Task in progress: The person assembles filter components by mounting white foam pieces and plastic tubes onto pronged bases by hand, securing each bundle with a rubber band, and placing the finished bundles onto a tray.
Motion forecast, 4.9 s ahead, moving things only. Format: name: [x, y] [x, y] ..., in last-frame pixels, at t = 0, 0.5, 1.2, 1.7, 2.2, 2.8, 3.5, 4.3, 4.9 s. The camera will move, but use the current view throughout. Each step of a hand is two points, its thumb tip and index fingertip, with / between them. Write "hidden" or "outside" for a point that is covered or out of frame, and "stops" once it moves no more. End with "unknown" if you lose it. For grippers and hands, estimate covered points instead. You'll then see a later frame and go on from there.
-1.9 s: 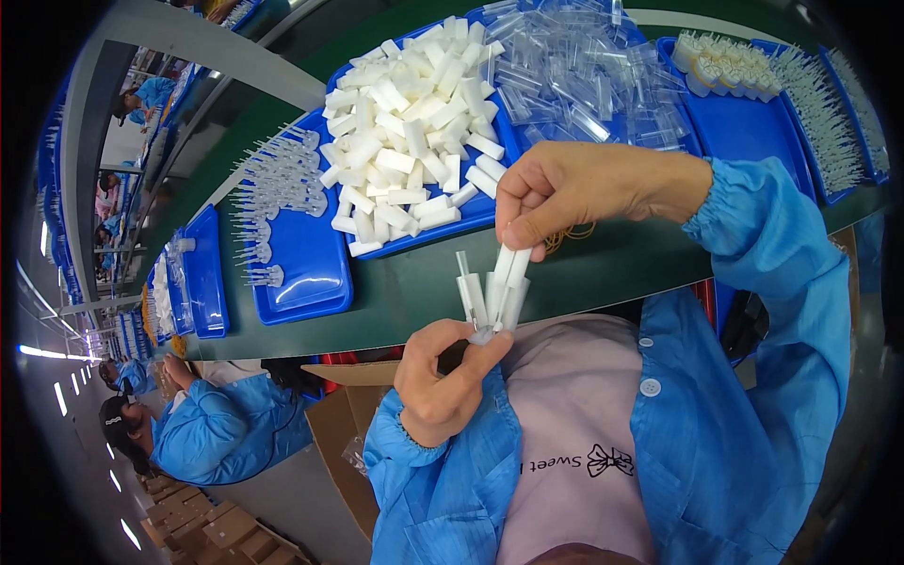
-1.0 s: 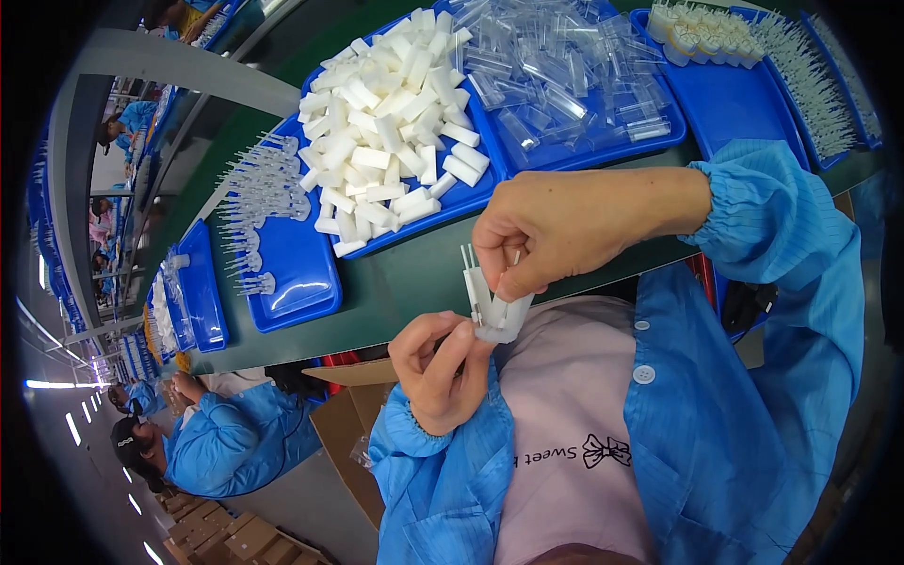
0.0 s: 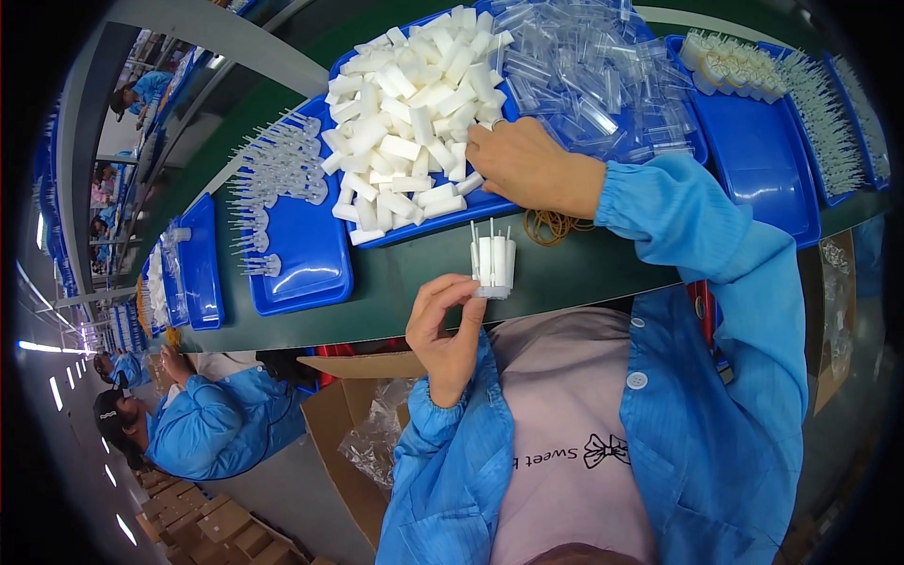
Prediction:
pronged base with foam pieces: [493, 267] [490, 267] [494, 272] [495, 279] [507, 296] [521, 315] [469, 276] [473, 279] [481, 286]
white foam piece: hidden [458, 156] [473, 201] [478, 228] [500, 288] [516, 312] hidden hidden hidden
clear plastic tube: hidden hidden hidden hidden hidden hidden hidden [490, 225] [508, 264]
left hand: [482, 296]/[472, 282] [483, 299]/[481, 287] [483, 309]/[483, 295] [481, 317]/[481, 301] [491, 333]/[495, 321] [505, 334]/[473, 333] [462, 292]/[455, 248] [452, 298]/[435, 263] [474, 302]/[451, 282]
right hand: [489, 177]/[486, 158] [485, 179]/[474, 169] [470, 185]/[461, 180] [473, 208]/[464, 208] [500, 271]/[501, 268] [520, 294]/[527, 289] [517, 172]/[506, 143] [496, 238]/[483, 201] [512, 287]/[506, 240]

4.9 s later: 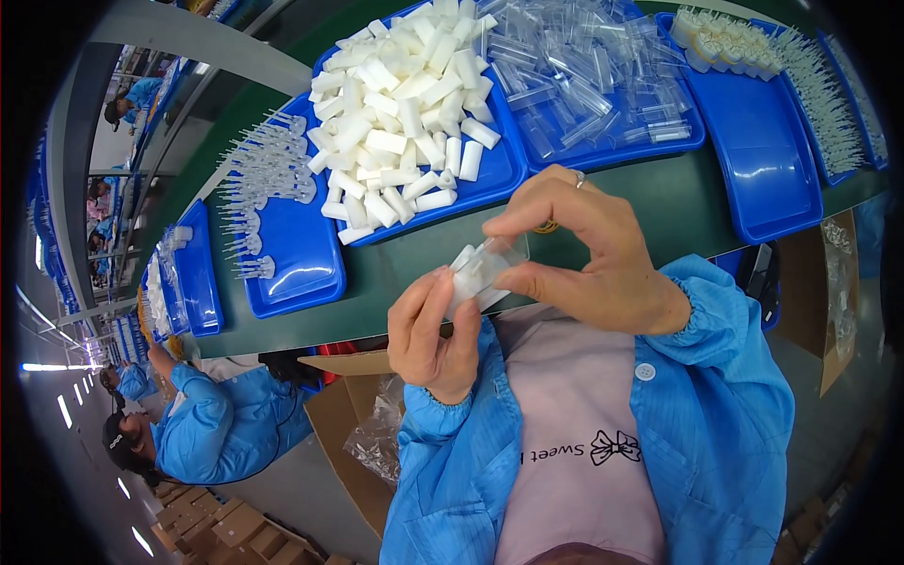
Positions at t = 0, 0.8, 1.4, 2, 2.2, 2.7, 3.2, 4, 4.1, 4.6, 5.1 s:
pronged base with foam pieces: [473, 280] [481, 260] [486, 259] [486, 234] [500, 248] [523, 272] [498, 253] [494, 253] [497, 257] [509, 268] [515, 273]
clear plastic tube: [497, 257] [515, 218] [513, 219] [529, 212] [544, 229] [539, 279] hidden hidden hidden hidden hidden
clear plastic tube: hidden hidden hidden hidden hidden hidden hidden [549, 148] [542, 177] [538, 219] [540, 217]
left hand: [467, 296]/[441, 277] [482, 269]/[456, 244] [479, 264]/[463, 245] [475, 263]/[444, 229] [483, 282]/[456, 243] [507, 302]/[484, 268] [475, 284]/[457, 242] [483, 293]/[440, 241] [492, 299]/[448, 247] [511, 309]/[478, 268] [515, 314]/[499, 273]
right hand: [503, 280]/[494, 231] [531, 225]/[524, 193] [531, 220]/[528, 197] [553, 203]/[545, 186] [564, 220]/[559, 203] [560, 279]/[563, 258] [556, 209]/[540, 177] [545, 169]/[533, 114] [537, 196]/[523, 125] [520, 201]/[531, 209] [520, 205]/[534, 211]

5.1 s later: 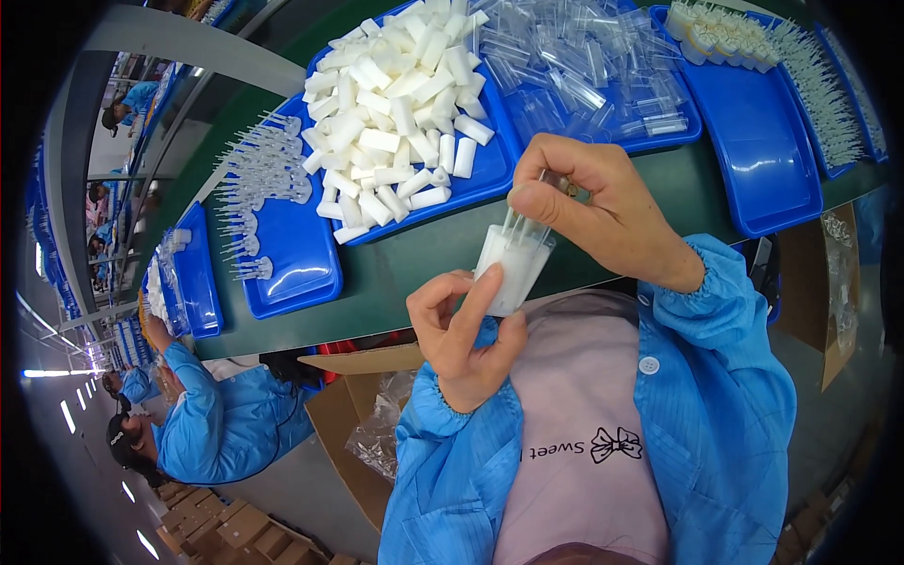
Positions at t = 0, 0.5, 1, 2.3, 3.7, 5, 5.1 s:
pronged base with foam pieces: [510, 268] [495, 257] [512, 245] [470, 245] [512, 262] [503, 238] [511, 235]
clear plastic tube: [533, 212] [534, 226] [531, 248] hidden hidden hidden hidden
left hand: [511, 310]/[493, 269] [488, 301]/[422, 256] [482, 282]/[469, 241] [431, 277]/[436, 244] [513, 303]/[469, 265] [502, 280]/[457, 235] [506, 282]/[460, 234]
right hand: [512, 200]/[527, 206] [552, 210]/[543, 205] [547, 231]/[557, 215] [518, 138]/[522, 111] [574, 143]/[569, 157] [575, 199]/[550, 180] [572, 200]/[550, 184]

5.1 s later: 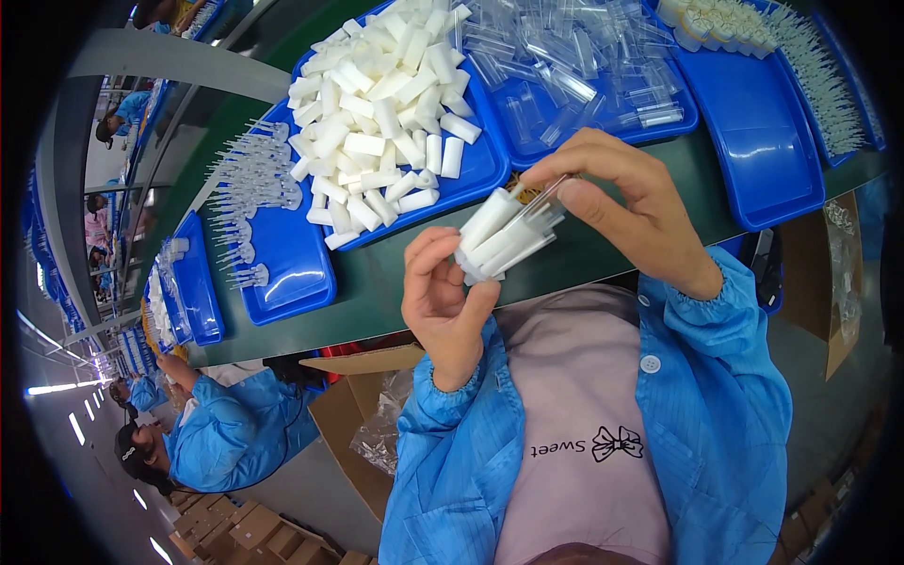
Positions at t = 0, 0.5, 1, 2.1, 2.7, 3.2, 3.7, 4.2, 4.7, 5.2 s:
pronged base with foam pieces: [500, 237] [517, 254] [520, 266] [486, 246] [491, 250] [492, 251] [500, 262] [514, 260] [519, 255] [523, 250]
clear plastic tube: [541, 210] [556, 240] [535, 279] hidden hidden hidden hidden hidden hidden hidden
clear plastic tube: hidden hidden hidden hidden [509, 125] [531, 111] [577, 180] [564, 207] [560, 209] [559, 202]
left hand: [496, 285]/[448, 238] [497, 290]/[471, 246] [507, 309]/[476, 266] [457, 282]/[442, 249] [456, 285]/[447, 251] [471, 293]/[441, 255] [501, 301]/[446, 264] [508, 307]/[476, 269] [513, 307]/[494, 262] [514, 299]/[515, 261]
right hand: [559, 202]/[537, 186] [578, 235]/[581, 221] [565, 274]/[566, 263] [519, 114]/[512, 81] [507, 143]/[496, 104] [512, 142]/[514, 111] [584, 166]/[562, 126] [559, 196]/[551, 152] [551, 202]/[540, 165] [549, 191]/[539, 169]

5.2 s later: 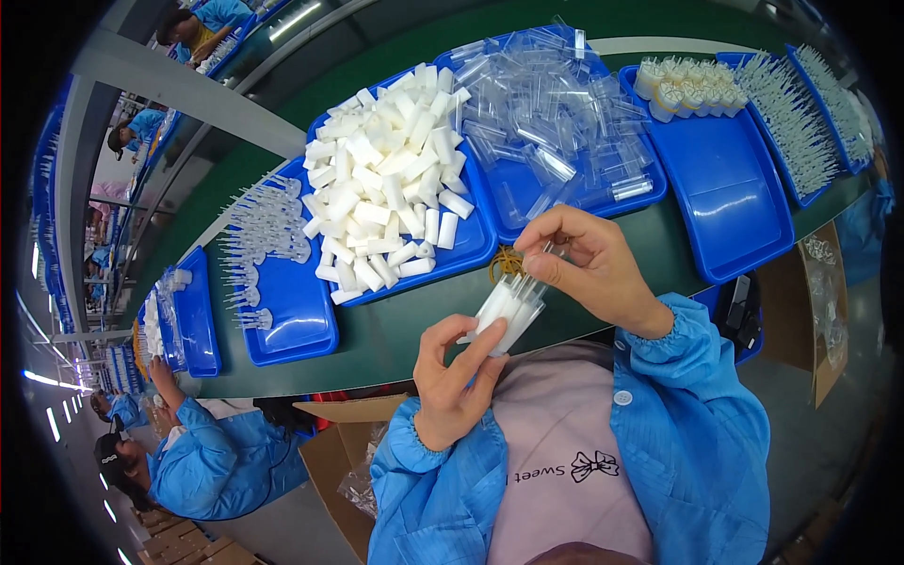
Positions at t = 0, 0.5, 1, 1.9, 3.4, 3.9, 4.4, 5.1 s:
pronged base with foam pieces: [506, 315] [511, 311] [498, 299] [510, 318] hidden [477, 298] [471, 305] [484, 305]
clear plastic tube: [535, 275] [530, 290] [532, 279] [524, 332] hidden hidden hidden hidden
clear plastic tube: hidden hidden hidden hidden hidden [520, 204] [520, 251] [514, 263]
left hand: [497, 356]/[499, 324] [501, 351]/[500, 314] [490, 341]/[456, 307] [505, 356]/[471, 316] unknown
right hand: [528, 267]/[520, 248] [537, 279]/[538, 261] [559, 277]/[542, 245] [543, 331]/[554, 309] [530, 189]/[510, 171] [512, 225]/[499, 187] [514, 259]/[518, 229] [506, 277]/[512, 238]

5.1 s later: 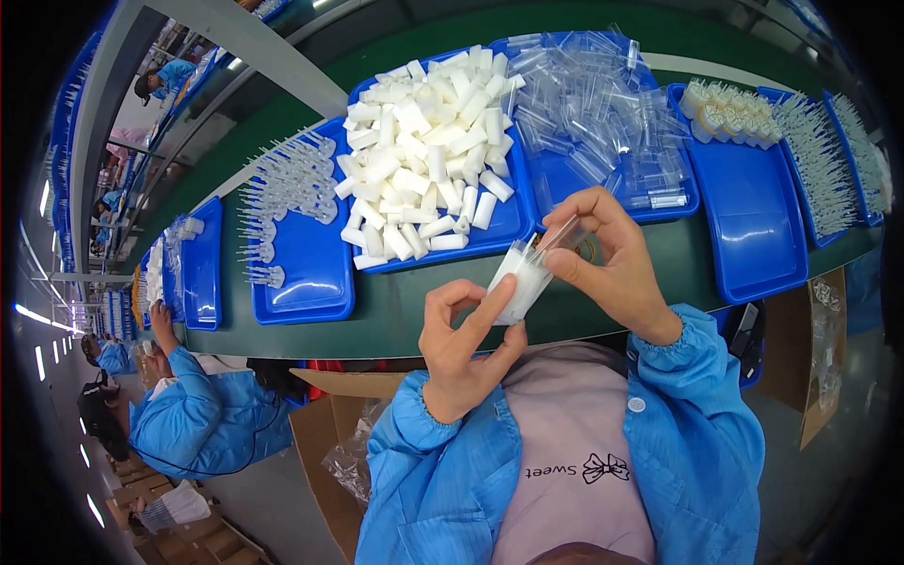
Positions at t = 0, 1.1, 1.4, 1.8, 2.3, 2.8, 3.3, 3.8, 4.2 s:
pronged base with foam pieces: [517, 284] [536, 290] [539, 287] [563, 296] [548, 299] [516, 323] [506, 327] [431, 311] [446, 315]
clear plastic tube: [557, 244] [579, 255] [574, 264] [583, 281] hidden hidden hidden hidden hidden
left hand: [509, 326]/[507, 281] [524, 327]/[532, 284] [522, 324]/[524, 276] [540, 296]/[548, 251] [541, 323]/[539, 257] [530, 308]/[544, 284] [515, 319]/[541, 306] [419, 312]/[435, 284] [488, 319]/[464, 282]
right hand: [547, 257]/[557, 220] [598, 233]/[587, 220] [583, 257]/[578, 236] [585, 304]/[582, 257] [552, 337]/[555, 250] [541, 346]/[511, 279] [531, 341]/[506, 292] [560, 264]/[560, 255] [553, 250]/[559, 250]

